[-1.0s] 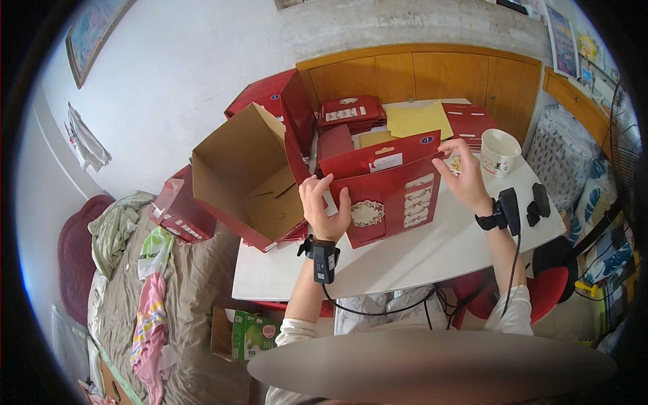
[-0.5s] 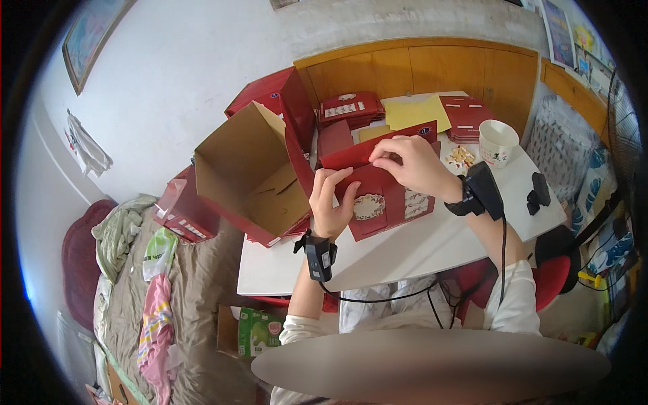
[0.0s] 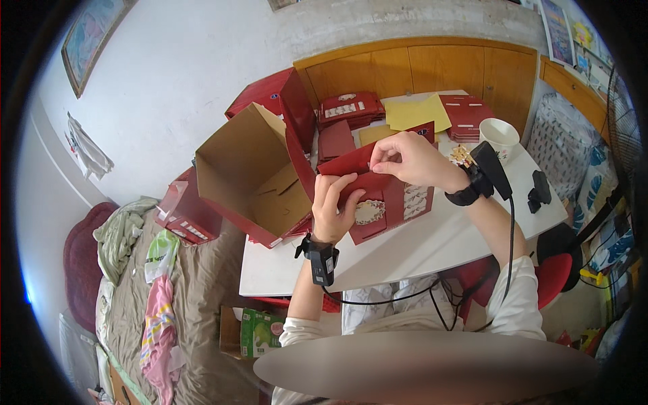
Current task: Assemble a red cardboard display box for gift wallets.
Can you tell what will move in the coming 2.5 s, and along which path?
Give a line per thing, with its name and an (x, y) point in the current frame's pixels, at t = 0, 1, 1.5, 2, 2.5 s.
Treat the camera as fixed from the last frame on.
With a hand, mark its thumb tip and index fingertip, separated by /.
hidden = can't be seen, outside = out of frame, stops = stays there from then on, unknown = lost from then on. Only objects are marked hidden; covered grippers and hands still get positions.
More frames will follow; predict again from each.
left hand: (360, 190)/(353, 175) (356, 190)/(351, 179) (364, 187)/(357, 175) (387, 183)/(389, 161) (392, 183)/(384, 164)
right hand: (377, 169)/(376, 165) (395, 181)/(382, 163) (391, 159)/(390, 155) (408, 157)/(410, 153) (412, 158)/(417, 157)

